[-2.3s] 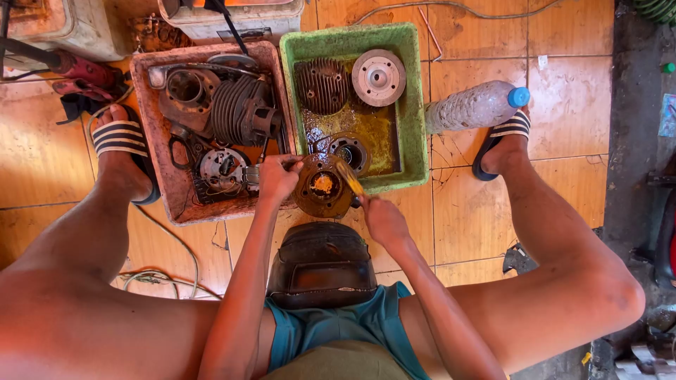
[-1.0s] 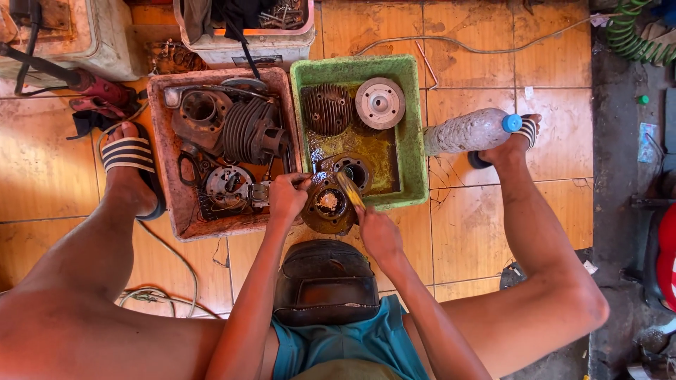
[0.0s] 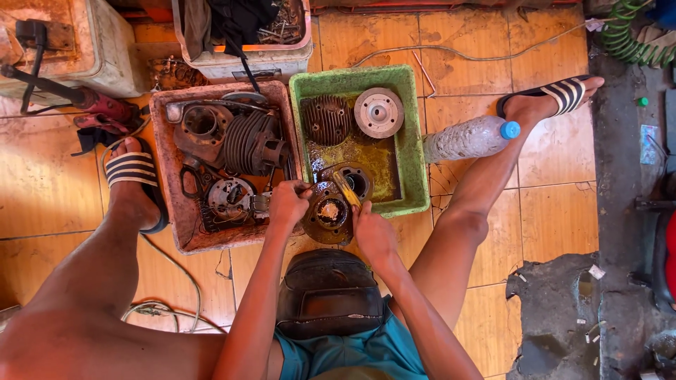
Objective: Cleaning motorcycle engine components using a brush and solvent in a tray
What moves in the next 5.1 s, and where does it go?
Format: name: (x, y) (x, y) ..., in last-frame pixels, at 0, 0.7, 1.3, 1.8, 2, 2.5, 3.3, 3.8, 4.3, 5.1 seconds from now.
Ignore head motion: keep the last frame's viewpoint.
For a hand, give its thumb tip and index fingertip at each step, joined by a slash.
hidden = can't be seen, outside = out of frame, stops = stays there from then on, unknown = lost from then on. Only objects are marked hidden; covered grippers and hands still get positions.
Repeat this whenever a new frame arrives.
yellow-handled wire brush: (346, 190) (354, 206) (354, 208) (353, 205) (357, 213) (356, 212) (352, 200) (353, 206) (349, 201) (354, 216)
left hand: (313, 196)/(312, 192) (314, 197)/(311, 193) (314, 198)/(313, 192) (308, 201)/(311, 192) (309, 199)/(312, 192) (304, 207)/(304, 181) (304, 203)/(312, 191) (305, 201)/(311, 191) (308, 198)/(311, 192) (311, 195)/(311, 194)
right hand: (352, 211)/(364, 216) (358, 230)/(367, 235) (359, 228)/(367, 235) (357, 226)/(364, 230) (363, 235)/(376, 227) (366, 237)/(367, 211) (364, 227)/(361, 209) (365, 237)/(362, 218) (359, 227)/(357, 207) (364, 242)/(361, 225)

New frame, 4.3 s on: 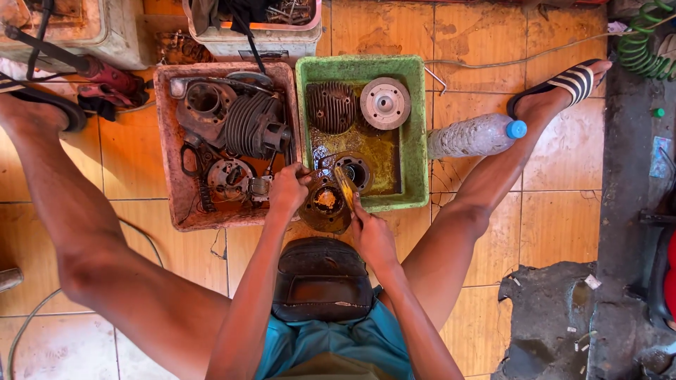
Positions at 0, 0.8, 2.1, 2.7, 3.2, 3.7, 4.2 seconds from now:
yellow-handled wire brush: (346, 190) (351, 206) (350, 193) (349, 192) (352, 203) (348, 194) (346, 189)
right hand: (354, 217)/(354, 197) (358, 232)/(357, 214) (357, 218)/(358, 201) (358, 215)/(359, 202) (359, 227)/(359, 213) (356, 219)/(358, 199) (352, 216)/(355, 198)

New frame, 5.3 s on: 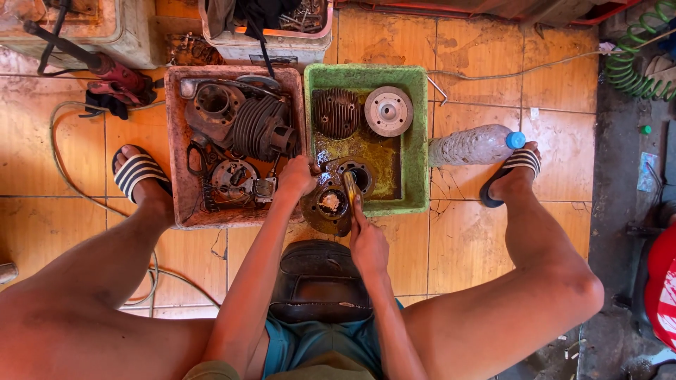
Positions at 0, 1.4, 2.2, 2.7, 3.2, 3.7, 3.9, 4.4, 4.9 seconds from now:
yellow-handled wire brush: (352, 194) (356, 205) (350, 183) (344, 183) (345, 181) (357, 190) (359, 202) (360, 204) (366, 205)
right hand: (354, 221)/(355, 201) (363, 237)/(362, 219) (355, 211)/(354, 190) (350, 210)/(348, 194) (349, 208)/(347, 190) (359, 217)/(359, 199) (364, 229)/(363, 212) (363, 229)/(359, 213) (378, 226)/(374, 215)

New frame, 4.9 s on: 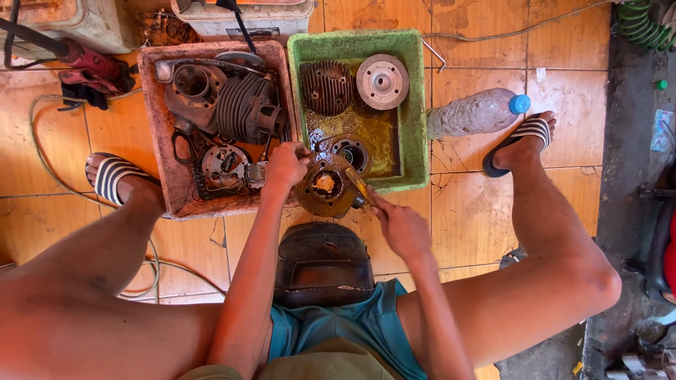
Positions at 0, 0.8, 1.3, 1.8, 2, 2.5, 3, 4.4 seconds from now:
yellow-handled wire brush: (360, 187) (374, 194) (367, 199) (367, 195) (385, 186) (368, 195) (356, 206) (345, 194)
right hand: (374, 208)/(369, 197) (366, 199)/(381, 197) (358, 206)/(368, 197) (357, 201)/(374, 195) (377, 188)/(391, 179) (357, 203)/(369, 194) (344, 209)/(357, 200) (334, 196)/(353, 194)

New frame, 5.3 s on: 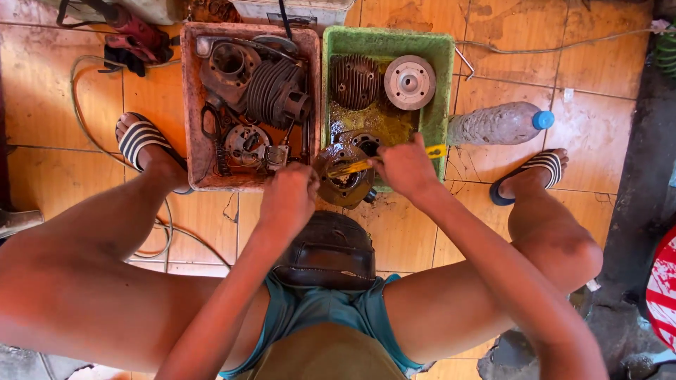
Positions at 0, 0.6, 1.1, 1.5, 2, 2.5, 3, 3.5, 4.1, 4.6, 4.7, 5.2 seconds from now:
yellow-handled wire brush: (380, 161) (356, 166) (362, 167) (374, 162) (375, 172) (358, 183) (358, 184) (363, 195) (397, 184) (373, 197) (385, 186) (393, 179)
left hand: (312, 192)/(312, 187) (328, 187)/(312, 195) (327, 190)/(309, 194) (327, 190)/(310, 195) (314, 194)/(305, 194) (294, 174)/(296, 174) (303, 169)/(302, 171) (316, 176)/(311, 166) stops
right hand: (374, 165)/(383, 159) (345, 171)/(357, 170) (347, 168)/(364, 171) (362, 159)/(380, 166) (360, 171)/(375, 177) (349, 185)/(364, 188) (349, 187)/(362, 186) (354, 202)/(367, 198) (388, 190)/(404, 187) (364, 202)/(374, 196) (375, 194)/(387, 187) (383, 188)/(400, 172)

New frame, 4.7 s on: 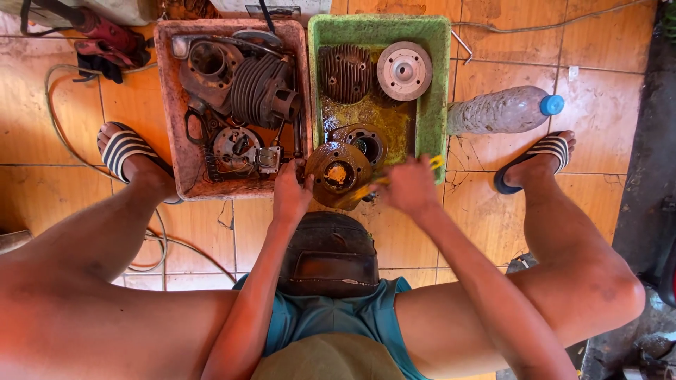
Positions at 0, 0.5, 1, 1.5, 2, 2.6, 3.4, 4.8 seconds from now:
yellow-handled wire brush: (386, 182) (393, 173) (375, 190) (379, 180) (398, 165) (375, 185) (387, 172) (363, 197)
right hand: (375, 191)/(388, 182) (384, 184)/(401, 166) (365, 194)/(384, 177) (365, 190)/(379, 173) (392, 173)/(399, 156) (367, 192)/(369, 177) (379, 179)/(381, 165) (353, 201)/(362, 193)

